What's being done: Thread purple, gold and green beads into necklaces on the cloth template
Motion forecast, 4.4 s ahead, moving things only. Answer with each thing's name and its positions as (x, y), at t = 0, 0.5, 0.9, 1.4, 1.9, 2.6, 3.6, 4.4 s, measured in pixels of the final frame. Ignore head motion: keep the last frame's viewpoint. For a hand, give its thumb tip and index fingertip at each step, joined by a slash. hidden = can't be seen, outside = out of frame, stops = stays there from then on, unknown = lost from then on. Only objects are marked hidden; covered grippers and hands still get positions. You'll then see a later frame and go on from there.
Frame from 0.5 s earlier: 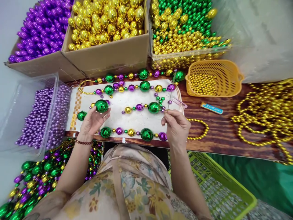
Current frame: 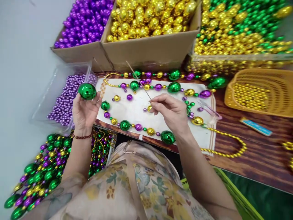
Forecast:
large green oval bead: (87, 92) (114, 93) (117, 90) (123, 93) (128, 100) (138, 102) (168, 104) (166, 98)
long thin beading needle: (139, 81) (133, 109) (136, 109) (138, 109) (143, 113) (137, 94) (169, 90) (166, 82)
left hand: (81, 91)/(88, 90) (108, 92)/(114, 92) (112, 89)/(117, 88) (123, 94)/(122, 86) (132, 109)/(125, 89) (140, 104)/(135, 94) (126, 91)/(127, 90) (129, 94)/(129, 94)
right hand: (152, 103)/(152, 102) (143, 120)/(141, 121) (145, 119)/(142, 121) (143, 117)/(142, 119) (144, 118)/(141, 120) (143, 115)/(141, 114) (164, 112)/(166, 115) (163, 108)/(165, 110)

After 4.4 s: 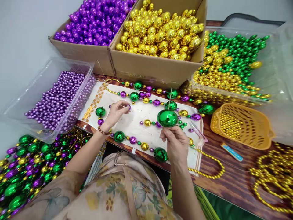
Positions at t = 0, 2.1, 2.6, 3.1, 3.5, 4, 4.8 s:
large green oval bead: (167, 119) (111, 117) (105, 120) (112, 119) (109, 122) (115, 119) (154, 115)
long thin beading needle: (169, 104) (103, 109) (98, 113) (104, 112) (101, 114) (112, 113) (152, 105)
right hand: (163, 129)/(164, 130) (120, 126)/(119, 129) (115, 127)/(115, 131) (120, 128)/(119, 130) (118, 131)/(117, 134) (123, 128)/(121, 129) (153, 125)/(153, 126)

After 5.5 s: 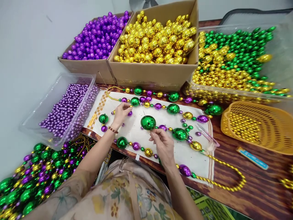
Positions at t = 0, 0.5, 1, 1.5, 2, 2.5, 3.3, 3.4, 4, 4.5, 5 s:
large green oval bead: (148, 123) (138, 127) (138, 128) (136, 122) (148, 124) (139, 126) (137, 128) (137, 127) (131, 126) (133, 124) (132, 119)
long thin beading needle: (145, 114) (131, 119) (131, 120) (131, 113) (144, 112) (132, 115) (130, 118) (130, 118) (125, 116) (126, 116) (124, 114)
medium purple oval bead: (130, 113) (130, 113) (130, 113) (130, 113) (129, 111) (121, 107) (121, 108) (123, 110) (119, 110) stops
small gold bead: (131, 106) (120, 106) (121, 108) (132, 115) (145, 115) (135, 118) (133, 120) (133, 119) (128, 118) (129, 117) (128, 114)
left hand: (132, 108)/(130, 107) (119, 105)/(122, 105) (119, 107)/(122, 105) (124, 111)/(126, 111) (132, 113)/(131, 110) (119, 105)/(121, 102) (120, 106)/(123, 102) (122, 109)/(124, 104) (118, 109)/(120, 104) (118, 109)/(120, 104) (116, 106)/(117, 104)
right hand: (152, 132)/(151, 133) (143, 136)/(142, 138) (143, 136)/(142, 139) (140, 131)/(140, 133) (149, 133)/(150, 134) (143, 135)/(143, 136) (140, 135)/(141, 137) (139, 134)/(140, 136) (135, 134)/(135, 136) (134, 131)/(136, 134) (135, 125)/(137, 126)

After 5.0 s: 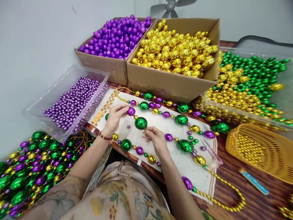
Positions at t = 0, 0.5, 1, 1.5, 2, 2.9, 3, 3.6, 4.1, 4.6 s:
large green oval bead: (141, 123) (142, 118) (140, 122) (140, 121) (140, 122) hidden hidden (142, 124) stops
long thin beading needle: (135, 117) (133, 105) (133, 106) (125, 101) (127, 88) (113, 99) (115, 95) (142, 93) (160, 84) (134, 102)
left hand: (130, 107)/(130, 106) (132, 104)/(130, 107) (135, 99)/(134, 102) (124, 102)/(125, 101) (139, 115)/(140, 114) (134, 115)/(134, 114) stops
right hand: (144, 130)/(145, 131) (145, 124)/(145, 123) (137, 112)/(134, 110) (134, 109)/(132, 111) (133, 100)/(133, 104) (120, 106)/(118, 109) (120, 106)/(117, 108) (144, 101)/(141, 104) (152, 96)/(150, 101) (142, 105)/(136, 106)

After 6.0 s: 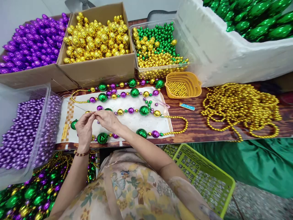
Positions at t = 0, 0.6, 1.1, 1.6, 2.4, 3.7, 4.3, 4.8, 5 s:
long thin beading needle: (82, 109) (67, 111) (64, 108) (64, 106) (63, 104) (65, 104) (65, 103) stops
left hand: (94, 115)/(94, 113) (84, 113)/(84, 114) (82, 112)/(82, 112) (82, 111)/(82, 111) (83, 111)/(83, 111) (84, 111)/(84, 112) stops
right hand: (96, 116)/(93, 118) (96, 119)/(91, 116) (143, 119)/(139, 117) (170, 114)/(166, 112) (157, 116)/(153, 110) (165, 118)/(164, 114) stops

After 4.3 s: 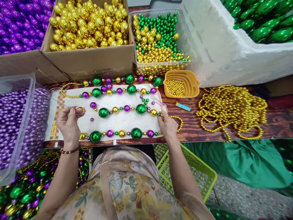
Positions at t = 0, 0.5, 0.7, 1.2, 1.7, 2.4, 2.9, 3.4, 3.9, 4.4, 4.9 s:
long thin beading needle: (51, 98) (53, 98) (53, 97) (54, 96) (54, 98) (56, 100) (55, 101) (55, 103) (51, 103) (42, 99) (31, 87)
left hand: (74, 108)/(75, 109) (75, 108)/(76, 108) (76, 108)/(76, 108) (77, 108)/(77, 107) (76, 109)/(76, 108) (74, 108)/(75, 108) (71, 108)/(73, 107) (69, 108)/(72, 107) (68, 109)/(70, 108) (61, 106)/(64, 105) (57, 99)/(62, 99)
right hand: (159, 116)/(160, 112) (158, 116)/(160, 112) (159, 116)/(160, 112) (159, 116)/(160, 111) (153, 115)/(155, 109) (142, 111)/(144, 105) (134, 112)/(133, 107) (126, 113)/(123, 107) (119, 115)/(115, 110) (113, 116)/(110, 110) (99, 113)/(96, 111)

